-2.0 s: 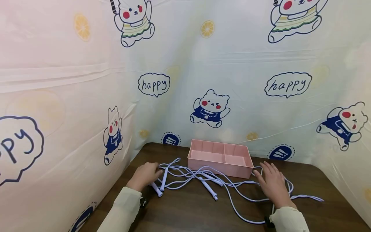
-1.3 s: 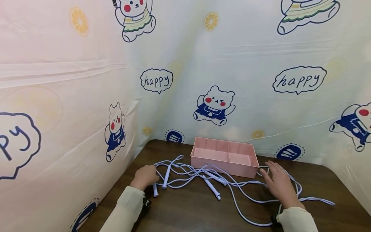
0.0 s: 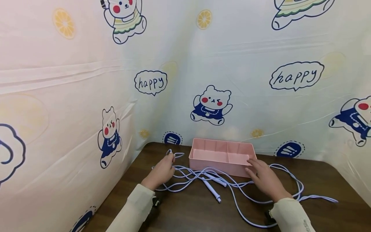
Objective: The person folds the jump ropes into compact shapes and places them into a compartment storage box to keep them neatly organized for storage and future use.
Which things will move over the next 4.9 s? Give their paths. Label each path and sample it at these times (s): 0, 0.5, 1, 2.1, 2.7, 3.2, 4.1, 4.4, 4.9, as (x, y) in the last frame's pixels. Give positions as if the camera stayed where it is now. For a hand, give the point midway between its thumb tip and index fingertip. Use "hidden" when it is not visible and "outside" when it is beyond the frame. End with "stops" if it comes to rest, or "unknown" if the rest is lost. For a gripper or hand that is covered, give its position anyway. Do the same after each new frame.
lavender jump rope: (170, 158) (186, 152) (204, 160) (203, 156) (202, 158) (203, 160) (204, 149) (207, 155) (207, 165)
left hand: (168, 165) (182, 154) (201, 162) (199, 163) (193, 167) (195, 169) (200, 151) (199, 160) (204, 172)
right hand: (242, 166) (227, 156) (208, 150) (223, 138) (244, 136) (243, 136) (216, 168) (211, 172) (209, 169)

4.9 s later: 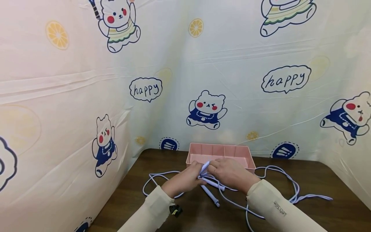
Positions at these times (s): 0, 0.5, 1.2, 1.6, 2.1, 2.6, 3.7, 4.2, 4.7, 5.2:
lavender jump rope: (204, 169) (207, 173) (211, 172) (208, 167) (208, 168) (208, 166) (207, 173) (207, 180) (209, 182) (208, 174)
left hand: (201, 175) (205, 178) (201, 180) (200, 167) (202, 170) (204, 166) (201, 175) (203, 183) (207, 175) (203, 174)
right hand: (205, 173) (204, 171) (206, 170) (202, 167) (205, 165) (204, 166) (204, 187) (206, 178) (207, 173) (205, 174)

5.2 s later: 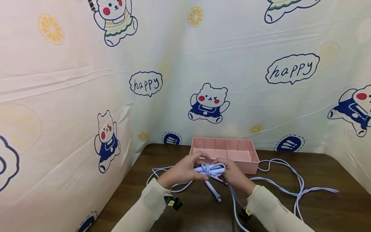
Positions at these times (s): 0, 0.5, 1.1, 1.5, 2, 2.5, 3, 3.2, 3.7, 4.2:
lavender jump rope: (210, 170) (211, 167) (213, 168) (211, 164) (206, 156) (206, 155) (209, 164) (211, 166) (213, 169) (213, 165)
left hand: (205, 170) (204, 169) (204, 173) (204, 166) (200, 159) (198, 160) (202, 169) (203, 172) (203, 173) (202, 170)
right hand: (207, 169) (207, 174) (206, 175) (205, 180) (204, 185) (209, 177) (210, 167) (211, 164) (211, 157) (215, 159)

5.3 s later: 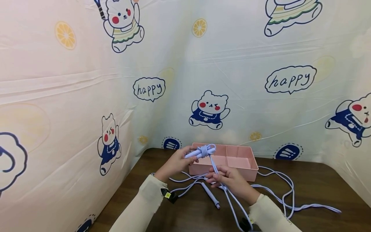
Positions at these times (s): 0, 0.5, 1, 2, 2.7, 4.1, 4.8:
lavender jump rope: (203, 151) (205, 147) (201, 145) (211, 174) (217, 179) (207, 149) (207, 150)
left hand: (192, 155) (193, 151) (188, 150) (200, 173) (202, 178) (193, 151) (193, 152)

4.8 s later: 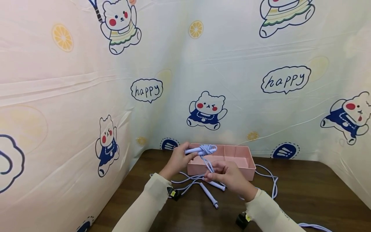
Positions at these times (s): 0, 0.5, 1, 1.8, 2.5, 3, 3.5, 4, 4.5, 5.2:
lavender jump rope: (204, 150) (210, 161) (216, 174) (217, 178) (212, 156) (216, 160) (214, 155) (214, 151) (206, 148) (209, 158)
left hand: (190, 153) (197, 164) (202, 172) (202, 175) (198, 159) (202, 162) (201, 158) (201, 155) (194, 151) (196, 162)
right hand: (201, 174) (209, 156) (212, 150) (211, 158) (207, 159) (205, 163) (200, 174) (203, 178) (204, 180) (210, 172)

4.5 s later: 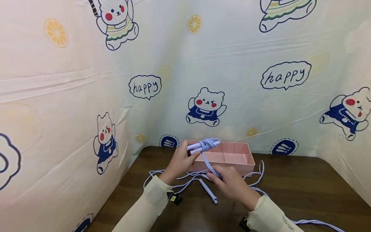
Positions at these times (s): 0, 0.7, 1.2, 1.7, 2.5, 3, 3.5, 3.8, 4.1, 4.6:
lavender jump rope: (205, 145) (208, 155) (215, 163) (218, 173) (217, 167) (208, 153) (202, 145) (198, 142) (198, 147) (208, 163)
left hand: (193, 148) (195, 159) (201, 165) (206, 173) (203, 168) (193, 157) (189, 150) (185, 147) (186, 150) (197, 164)
right hand: (203, 177) (209, 170) (211, 156) (211, 150) (210, 155) (204, 168) (201, 173) (202, 174) (207, 170) (209, 156)

